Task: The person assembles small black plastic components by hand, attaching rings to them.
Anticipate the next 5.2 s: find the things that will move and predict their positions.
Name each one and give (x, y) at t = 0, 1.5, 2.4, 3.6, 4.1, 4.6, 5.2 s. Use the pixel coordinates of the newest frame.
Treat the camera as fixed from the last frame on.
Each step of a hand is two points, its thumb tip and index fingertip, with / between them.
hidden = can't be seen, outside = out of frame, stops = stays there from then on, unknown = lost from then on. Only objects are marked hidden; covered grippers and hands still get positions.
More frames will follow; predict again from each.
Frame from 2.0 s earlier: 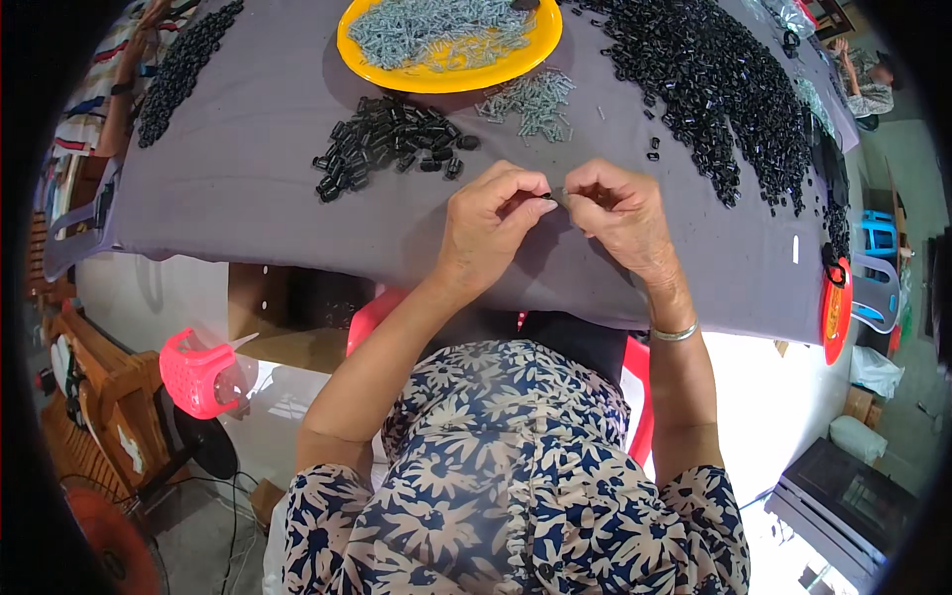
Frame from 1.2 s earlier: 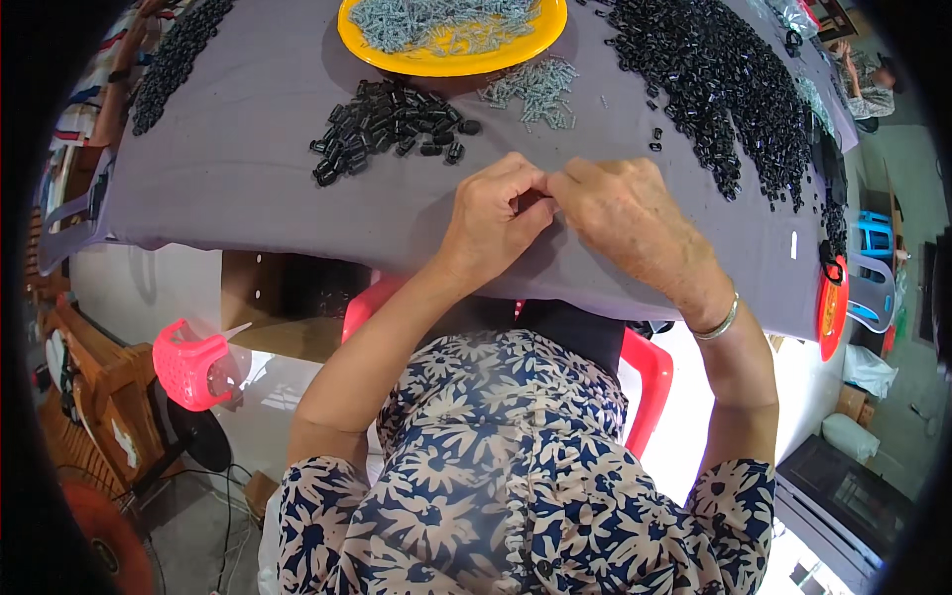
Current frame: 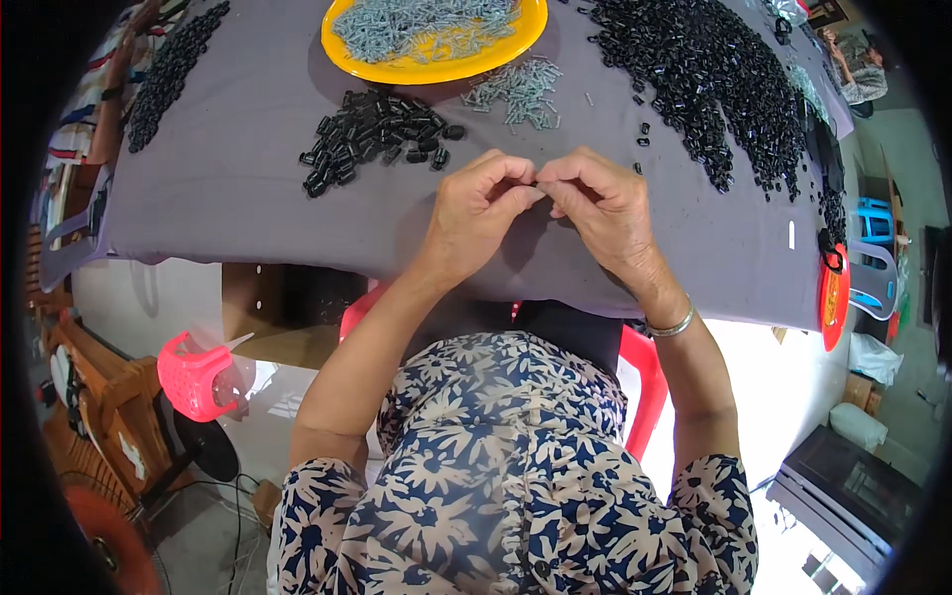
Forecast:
small black plastic link: (534, 184) (548, 221) (538, 218) (540, 214) stops
small black plastic link: hidden hidden hidden (648, 158) (651, 162) (624, 179) (561, 213)
small gray pin: (538, 184) (550, 224) (544, 221) (545, 217) stops
left hand: (532, 195)/(529, 183) (537, 223)/(546, 210) (532, 223)/(537, 213) (535, 221)/(539, 208) stops
right hand: (547, 180)/(543, 178) (656, 179)/(657, 173) (696, 168)/(702, 148) (656, 160)/(660, 150) (657, 168)/(662, 159) (624, 190)/(628, 178) (577, 214)/(568, 202)

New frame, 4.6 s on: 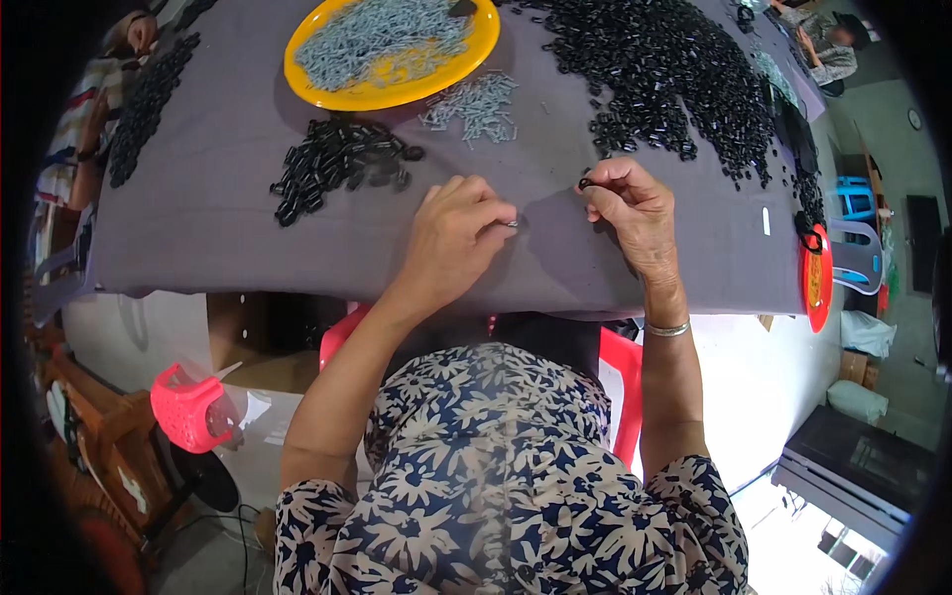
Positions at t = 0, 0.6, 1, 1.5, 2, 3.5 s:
small black plastic link: (585, 183) (523, 223) (514, 226) (514, 232) hidden hidden
left hand: (504, 231)/(506, 217) (506, 232)/(508, 221) (505, 231)/(506, 219) (507, 236)/(509, 203) (500, 237)/(506, 189) (421, 180)/(413, 159)
right hand: (586, 194)/(588, 182) (539, 222)/(529, 211) (526, 224)/(512, 216) (523, 232)/(507, 220) (514, 220)/(514, 219) (595, 174)/(592, 164)

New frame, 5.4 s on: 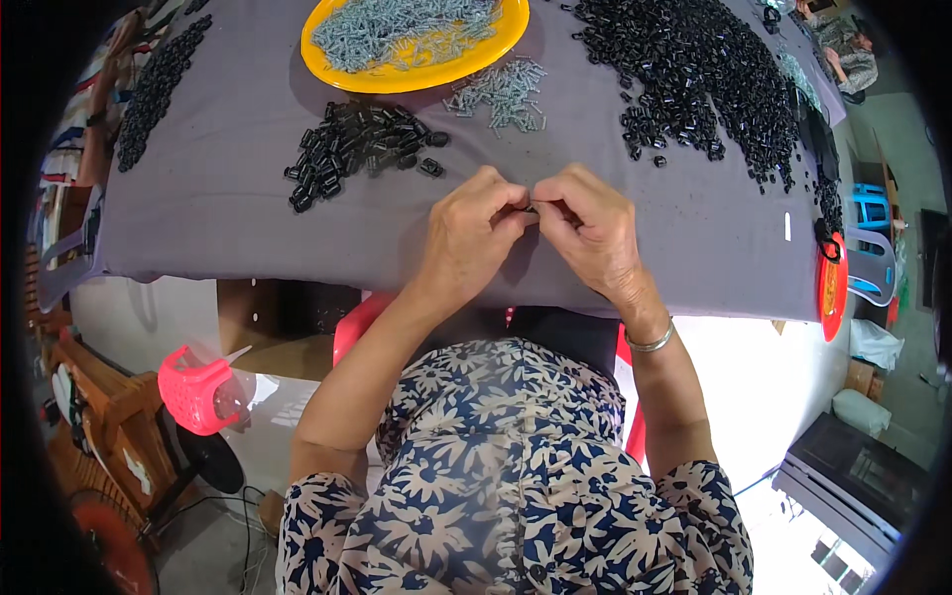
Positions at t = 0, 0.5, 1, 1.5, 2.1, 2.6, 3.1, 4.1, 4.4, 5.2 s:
small black plastic link: (530, 208) (529, 212) (528, 216) (532, 216) (533, 215) (533, 214) (529, 216) (523, 211) (531, 211) (456, 177)
small black plastic link: hidden hidden hidden (629, 154) (614, 171) (547, 207) (542, 216) (527, 213) (535, 212) hidden
left hand: (525, 219)/(521, 200) (518, 214)/(524, 201) (525, 221)/(521, 211) (530, 224)/(524, 212) (530, 224)/(526, 212) (527, 221)/(526, 209) (525, 221)/(528, 211) (529, 226)/(534, 174) (524, 220)/(530, 169) (520, 234)/(532, 181)
right hand: (544, 197)/(541, 197) (534, 213)/(527, 202) (641, 158)/(640, 150) (635, 150)/(637, 148) (609, 177)/(616, 165) (559, 206)/(551, 195) (554, 211)/(544, 202) (543, 224)/(530, 212) (545, 212)/(540, 203) (515, 212)/(535, 230)

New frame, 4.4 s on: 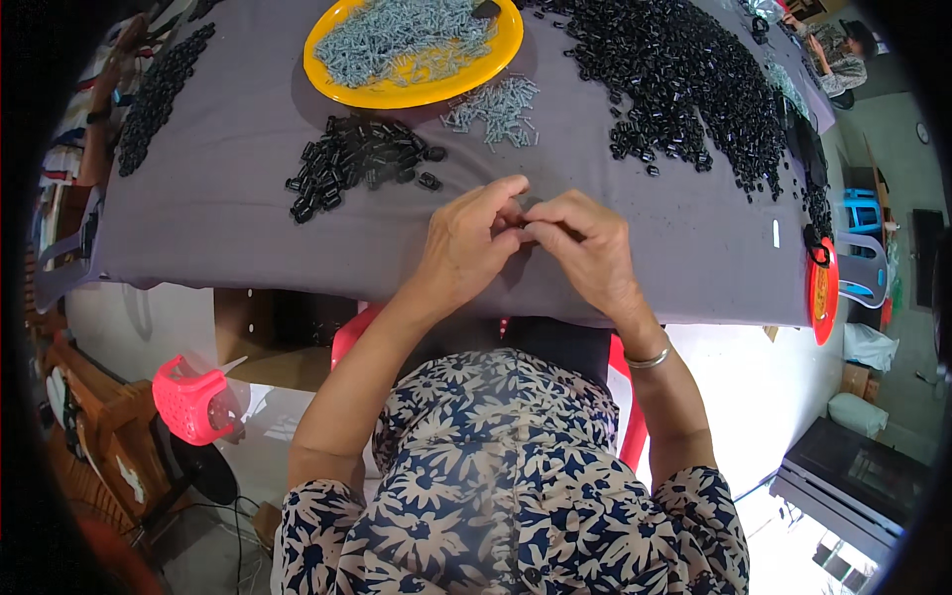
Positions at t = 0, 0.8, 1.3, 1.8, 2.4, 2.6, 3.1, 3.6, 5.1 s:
small black plastic link: (522, 225) (451, 193) (407, 176) hidden hidden hidden hidden hidden hidden
small black plastic link: hidden hidden hidden (602, 150) (541, 229) (524, 237) (507, 216) (507, 221) hidden
left hand: (516, 233)/(521, 184) (512, 248)/(524, 196) (416, 182)/(415, 160) (430, 187)/(431, 163) (515, 238)/(514, 210) (518, 244)/(520, 218) (504, 227)/(510, 209) (503, 228)/(502, 214) (494, 228)/(495, 217)
right hand: (536, 225)/(531, 217) (507, 225)/(526, 244) (653, 187)/(652, 181) (611, 157)/(622, 149) (559, 228)/(556, 217) (533, 239)/(523, 229) (551, 136)/(551, 136) (542, 147)/(550, 151) (509, 221)/(502, 211)

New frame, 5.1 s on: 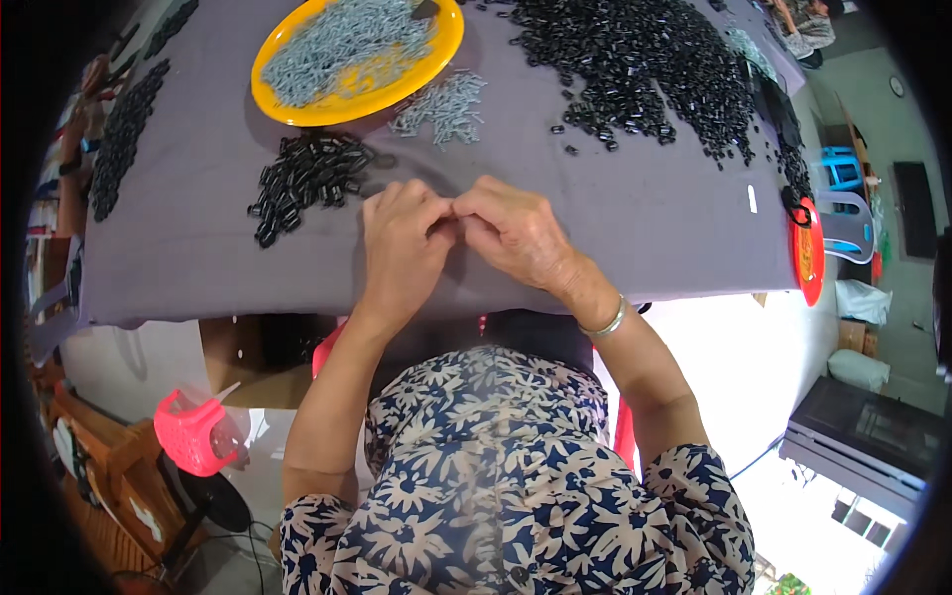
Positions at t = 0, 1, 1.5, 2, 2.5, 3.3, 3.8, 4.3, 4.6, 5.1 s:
small black plastic link: hidden (611, 146) (537, 189) (530, 205) (511, 223) (505, 224) (502, 229) (501, 237) stops
left hand: (455, 227)/(454, 216) (488, 244)/(484, 230) (491, 241)/(488, 228) (490, 240)/(487, 230) (485, 239)/(487, 227) (489, 239)/(488, 231) (485, 241)/(485, 234) (487, 246)/(486, 237) (486, 255)/(487, 238) (493, 252)/(499, 213)
right hand: (468, 218)/(459, 209) (612, 150)/(618, 142) (547, 194)/(547, 189) (533, 211)/(526, 201) (518, 227)/(514, 221) (513, 227)/(509, 221) (511, 231)/(503, 224) (509, 235)/(501, 228) (510, 235)/(499, 227) (513, 245)/(506, 240)

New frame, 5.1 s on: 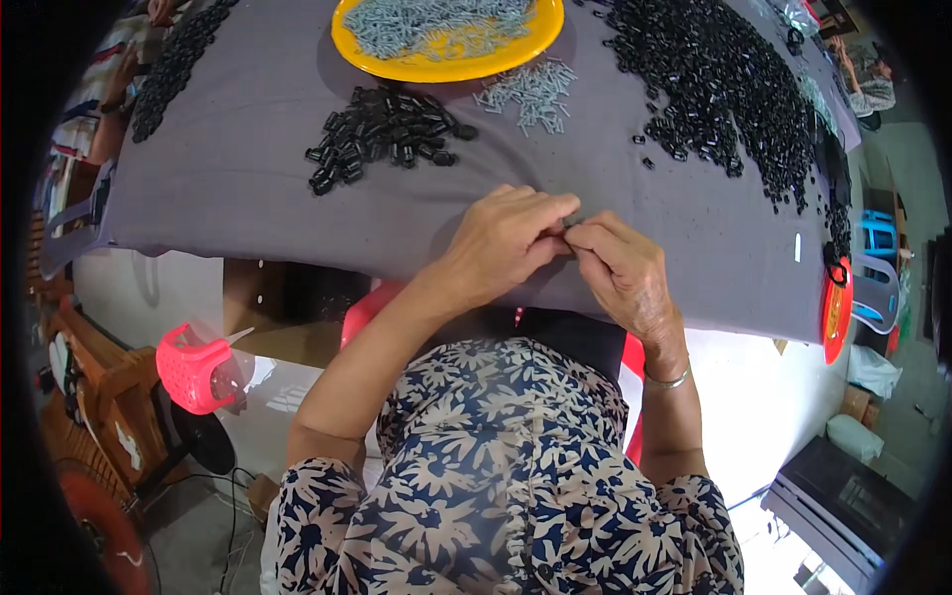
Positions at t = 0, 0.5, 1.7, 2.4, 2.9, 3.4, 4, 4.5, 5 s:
small black plastic link: hidden hidden (641, 158) (542, 217) (518, 187) (510, 178) (511, 177) (517, 190) (515, 191)
small gray pin: hidden hidden hidden hidden hidden (518, 133) (517, 175) hidden hidden
left hand: (555, 247)/(571, 210) (557, 246)/(574, 219) (491, 185)/(493, 163) (537, 218)/(543, 199) (512, 197)/(518, 178) (505, 188)/(503, 151) (505, 187)/(496, 138) (508, 199)/(503, 136) (509, 199)/(495, 126)
right hand: (577, 244)/(573, 238) (559, 241)/(553, 241) (649, 161)/(651, 151) (550, 225)/(543, 209) (531, 181)/(530, 174) (530, 136)/(533, 127) (530, 172)/(531, 173) (530, 178)/(529, 173) (528, 178)/(526, 180)

